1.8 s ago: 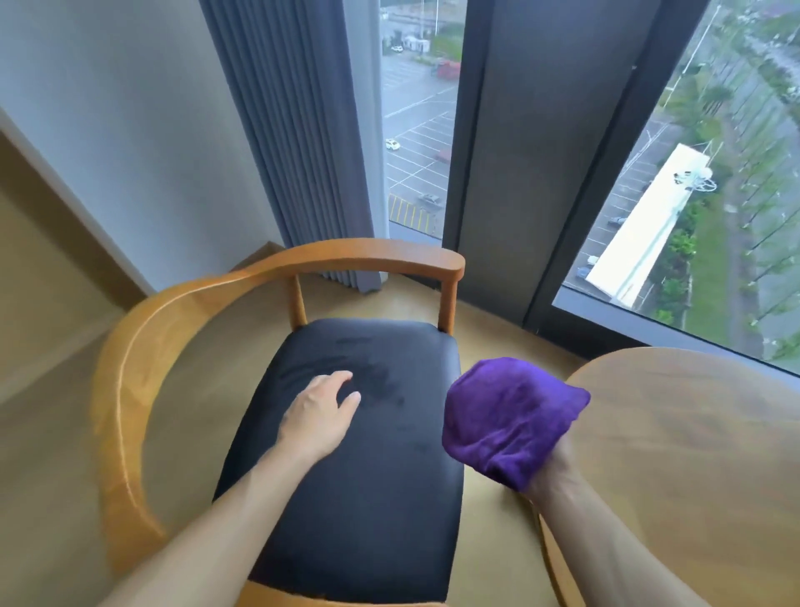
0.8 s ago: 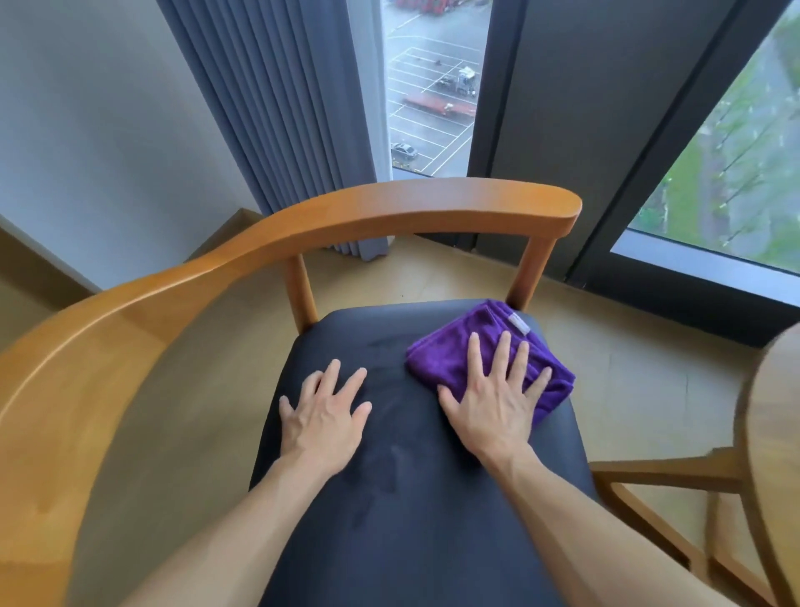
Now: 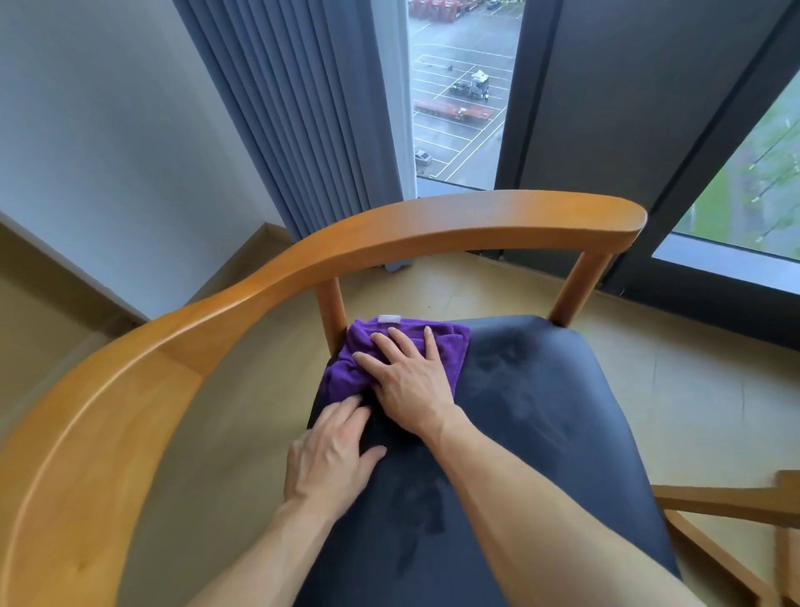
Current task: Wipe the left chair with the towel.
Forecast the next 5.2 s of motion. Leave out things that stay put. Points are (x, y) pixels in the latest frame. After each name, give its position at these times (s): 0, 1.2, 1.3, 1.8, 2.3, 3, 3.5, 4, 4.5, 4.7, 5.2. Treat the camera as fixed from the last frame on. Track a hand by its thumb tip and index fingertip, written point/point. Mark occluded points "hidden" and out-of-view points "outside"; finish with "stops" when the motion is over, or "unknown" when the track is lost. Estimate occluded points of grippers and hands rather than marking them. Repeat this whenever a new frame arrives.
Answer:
purple towel: (398, 360) (476, 366) (516, 359) (540, 384) (336, 463) (518, 406) (405, 535) (595, 418) (581, 356) (581, 362) (595, 537)
left hand: (382, 448)/(369, 409) (376, 389)/(377, 356) (377, 390)/(376, 357) (379, 371)/(382, 360) (320, 368)/(329, 358) (415, 408)/(412, 392) (378, 440)/(386, 428) (418, 447)/(414, 448) (434, 417)/(410, 431) (452, 423)/(412, 408) (448, 436)/(424, 428)
right hand: (377, 379)/(360, 355) (471, 396)/(446, 371) (521, 383)/(494, 362) (526, 412)/(509, 381) (303, 500)/(293, 487) (556, 435)/(513, 408) (395, 584)/(349, 560) (623, 445)/(582, 414) (610, 380)/(573, 332) (607, 397)/(568, 349) outside/(529, 549)

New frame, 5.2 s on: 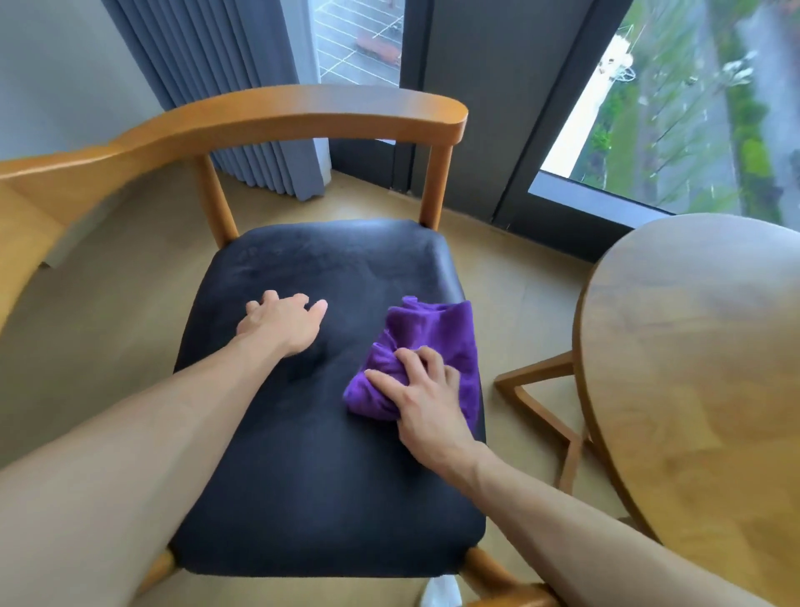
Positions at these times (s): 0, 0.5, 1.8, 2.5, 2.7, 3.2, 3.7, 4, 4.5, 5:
purple towel: (419, 360) (292, 410) (178, 475) (367, 505) (380, 505) (419, 491) (420, 489) (393, 480) (441, 461) (464, 304)
left hand: (315, 299)/(302, 302) (307, 298)/(288, 338) (253, 312)/(270, 330) (372, 423)/(358, 354) (382, 429)/(378, 366) (387, 422)/(385, 374) (391, 409)/(384, 376) (387, 385)/(389, 385) (392, 359)/(385, 382) (377, 349)/(378, 353)
right hand: (407, 408)/(371, 373) (294, 438)/(262, 448) (160, 524)/(144, 527) (407, 546)/(390, 569) (421, 541)/(403, 565) (463, 527)/(439, 553) (444, 521)/(435, 533) (412, 515)/(401, 527) (458, 499)/(440, 474) (472, 336)/(473, 288)

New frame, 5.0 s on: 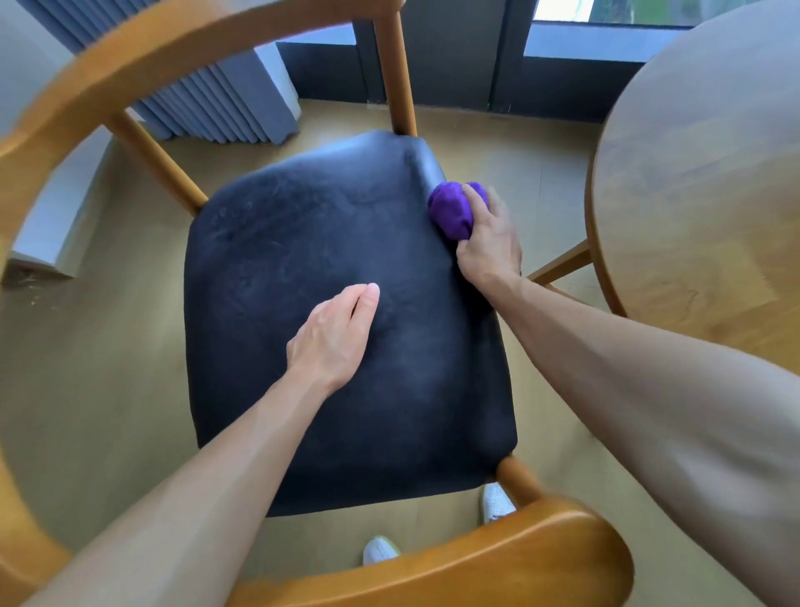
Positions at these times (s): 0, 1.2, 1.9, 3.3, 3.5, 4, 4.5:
purple towel: (458, 210) (238, 249) (307, 243) (403, 160) (359, 181) (175, 317) (219, 246)
left hand: (363, 283)/(371, 286) (301, 236)/(262, 220) (332, 301)/(336, 257) (445, 161)/(440, 147) (365, 187)/(384, 164) (159, 297)/(164, 281) (251, 260)/(229, 248)
right hand: (473, 244)/(465, 189) (422, 292)/(427, 245) (402, 277)/(406, 231) (404, 281)/(407, 237) (402, 279)/(406, 235) (399, 275)/(405, 232) (403, 271)/(402, 231)

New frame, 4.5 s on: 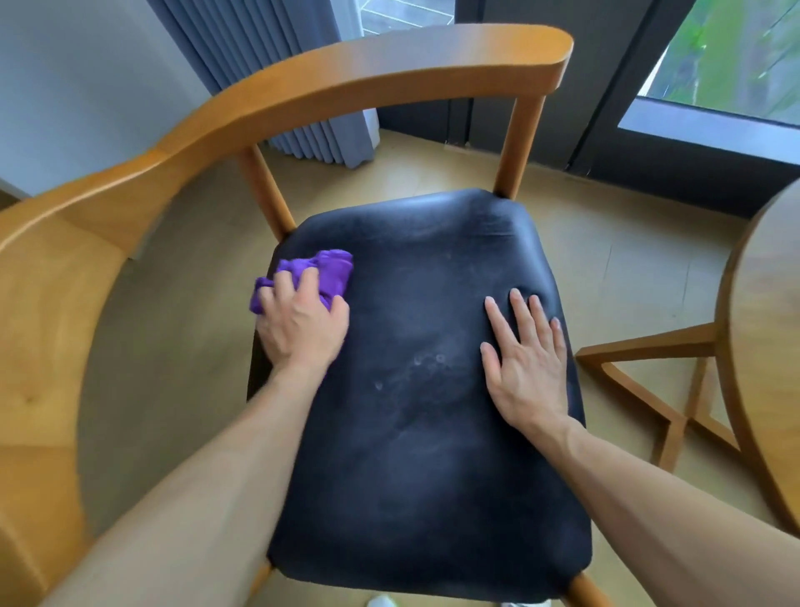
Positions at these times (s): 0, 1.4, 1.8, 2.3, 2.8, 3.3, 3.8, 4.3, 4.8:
purple towel: (306, 280) (573, 520) (295, 507) (298, 439) (367, 404) (298, 33) (520, 11) (387, 69) (461, 57)
left hand: (335, 300)/(314, 283) (587, 539)/(606, 497) (302, 491)/(308, 467) (311, 411)/(304, 380) (372, 375)/(367, 355) (299, 13)/outside (573, 34)/(552, 40) outside/(390, 27) (504, 26)/(480, 22)
right hand: (489, 342)/(494, 299) (504, 351)/(493, 298) (507, 358)/(495, 301) (505, 358)/(494, 300) (510, 358)/(494, 299) (478, 267)/(474, 203) (540, 97)/(581, 26) (547, 86)/(537, 36) (546, 95)/(534, 35)

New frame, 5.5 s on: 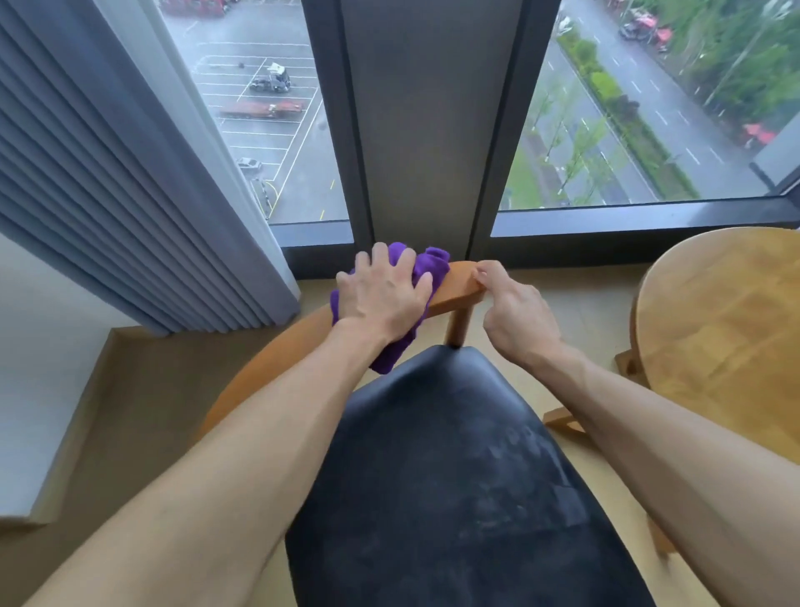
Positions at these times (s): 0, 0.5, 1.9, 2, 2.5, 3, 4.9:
purple towel: (398, 294) (441, 283) (210, 444) (256, 384) (203, 482) outside hidden
left hand: (422, 271)/(402, 266) (456, 310)/(460, 268) (262, 435)/(202, 384) (300, 395)/(254, 338) (237, 477)/(178, 426) outside unknown
right hand: (498, 298)/(477, 268) (516, 305)/(510, 252) (407, 334)/(376, 280) (410, 335)/(377, 281) (417, 338)/(375, 286) (385, 366)/(343, 323) outside

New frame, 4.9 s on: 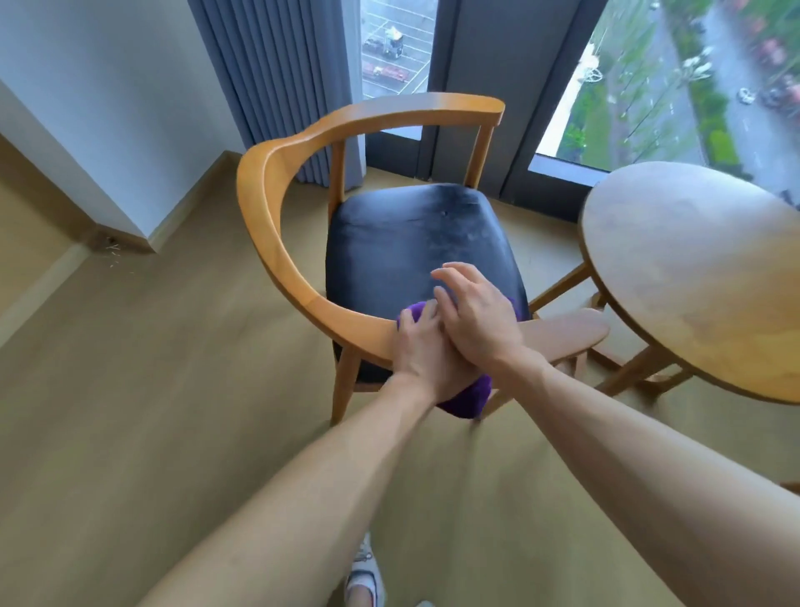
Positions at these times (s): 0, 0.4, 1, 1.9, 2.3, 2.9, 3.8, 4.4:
purple towel: hidden (377, 324) (404, 331) (447, 333) (581, 325) (430, 340) (410, 341) (360, 333)
right hand: (441, 286)/(434, 274) (429, 333)/(423, 296) (363, 335)/(385, 312) (441, 338)/(455, 320) (571, 297)/(577, 305) (397, 308)/(415, 320) (378, 295)/(392, 320) (419, 270)/(414, 288)

